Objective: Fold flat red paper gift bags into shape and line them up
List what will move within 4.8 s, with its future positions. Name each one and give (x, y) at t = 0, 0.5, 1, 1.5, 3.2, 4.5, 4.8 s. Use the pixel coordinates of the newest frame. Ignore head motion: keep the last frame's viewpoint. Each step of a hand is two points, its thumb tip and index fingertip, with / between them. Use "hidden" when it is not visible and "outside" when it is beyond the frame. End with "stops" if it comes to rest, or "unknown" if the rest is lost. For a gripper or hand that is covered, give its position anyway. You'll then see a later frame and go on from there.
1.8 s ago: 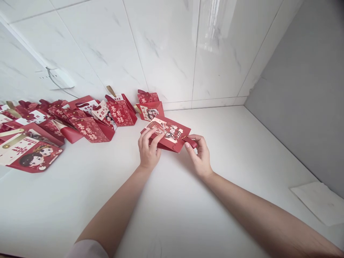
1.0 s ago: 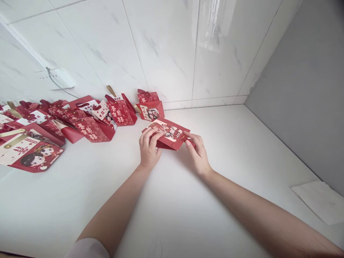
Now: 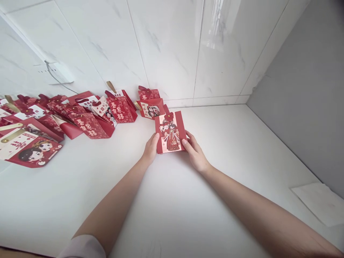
left hand: (158, 132)/(165, 133) (159, 132)/(165, 134) (158, 132)/(165, 134) (158, 133)/(165, 134) (163, 145)/(172, 134) (167, 143)/(170, 134) (169, 143)/(171, 134)
right hand: (183, 139)/(184, 130) (183, 140)/(183, 131) (183, 140)/(184, 131) (183, 140)/(183, 131) (173, 154)/(176, 133) (179, 145)/(179, 131) (179, 145)/(179, 132)

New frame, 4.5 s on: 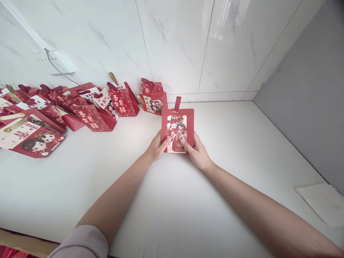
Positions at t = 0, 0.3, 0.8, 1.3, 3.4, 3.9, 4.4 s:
left hand: (170, 138)/(173, 128) (171, 138)/(173, 129) (177, 146)/(175, 129) (181, 154)/(175, 129) (160, 141)/(169, 130) (159, 147)/(166, 130) (152, 128)/(173, 130)
right hand: (182, 140)/(182, 126) (182, 140)/(182, 127) (182, 140)/(183, 125) (177, 145)/(183, 127) (189, 137)/(182, 128) (190, 141)/(185, 128) (184, 141)/(181, 132)

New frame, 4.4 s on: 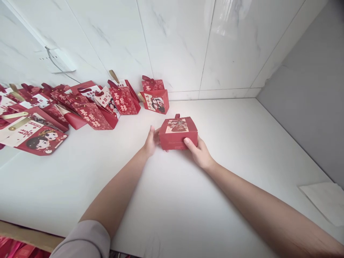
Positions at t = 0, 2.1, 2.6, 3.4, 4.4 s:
red gift bag with bride and groom panel: (178, 133) (170, 123) (176, 123) (180, 139) (183, 139)
right hand: (185, 138)/(182, 129) (180, 147)/(176, 135) (181, 142)/(190, 120) (185, 141)/(176, 128) (235, 121)/(222, 122)

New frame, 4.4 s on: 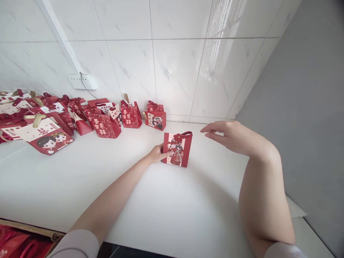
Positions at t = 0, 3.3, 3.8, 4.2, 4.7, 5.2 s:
red gift bag with bride and groom panel: (177, 149) outside outside outside outside hidden
cream-topped red gift bag with cartoon couple faces: hidden (78, 153) (78, 153) (78, 153) (125, 150) (169, 137)
left hand: (174, 153)/(174, 147) outside unknown
right hand: (207, 133)/(201, 135) (185, 148)/(184, 149) (183, 147)/(182, 148) (182, 146)/(182, 148) (181, 144)/(180, 147) (179, 140)/(180, 132)

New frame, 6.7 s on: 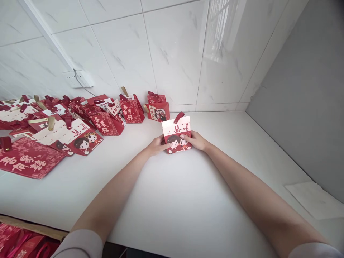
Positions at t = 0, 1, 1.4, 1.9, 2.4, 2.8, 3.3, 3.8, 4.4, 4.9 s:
cream-topped red gift bag with cartoon couple faces: (177, 135) (174, 131) (174, 135) (176, 143) (183, 150) (179, 150) (180, 150) (181, 153) (169, 134) (170, 134)
left hand: (173, 145)/(174, 136) (167, 133)/(171, 131) (166, 134)/(166, 128) (178, 136)/(174, 134) (184, 140)/(182, 138) (182, 138)/(177, 140) (183, 139)/(176, 142) (183, 143)/(180, 144) (158, 127)/(168, 128) (159, 128)/(168, 128)
right hand: (180, 135)/(178, 133) (181, 134)/(178, 133) (181, 135)/(182, 123) (180, 126)/(170, 120) (186, 124)/(183, 129) (181, 130)/(184, 136) (181, 135)/(187, 138) (183, 137)/(192, 141) (176, 136)/(173, 131) (177, 136)/(173, 133)

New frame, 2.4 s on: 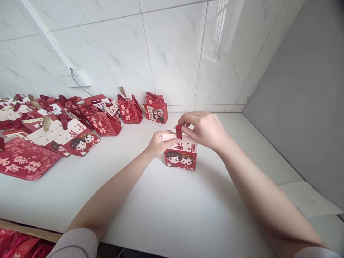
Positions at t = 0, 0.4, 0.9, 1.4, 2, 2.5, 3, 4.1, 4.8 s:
cream-topped red gift bag with cartoon couple faces: (181, 151) (177, 151) (178, 152) (180, 154) (167, 135) stops
left hand: (181, 141)/(180, 139) (180, 139)/(175, 141) (180, 140)/(174, 143) (181, 144)/(177, 145) (156, 128)/(166, 129) stops
right hand: (184, 126)/(181, 130) (179, 131)/(181, 138) (179, 136)/(184, 139) (180, 139)/(189, 143) (174, 137)/(170, 132) (175, 137)/(171, 134) (175, 137)/(171, 134) (174, 142)/(173, 129) (173, 147)/(171, 131)

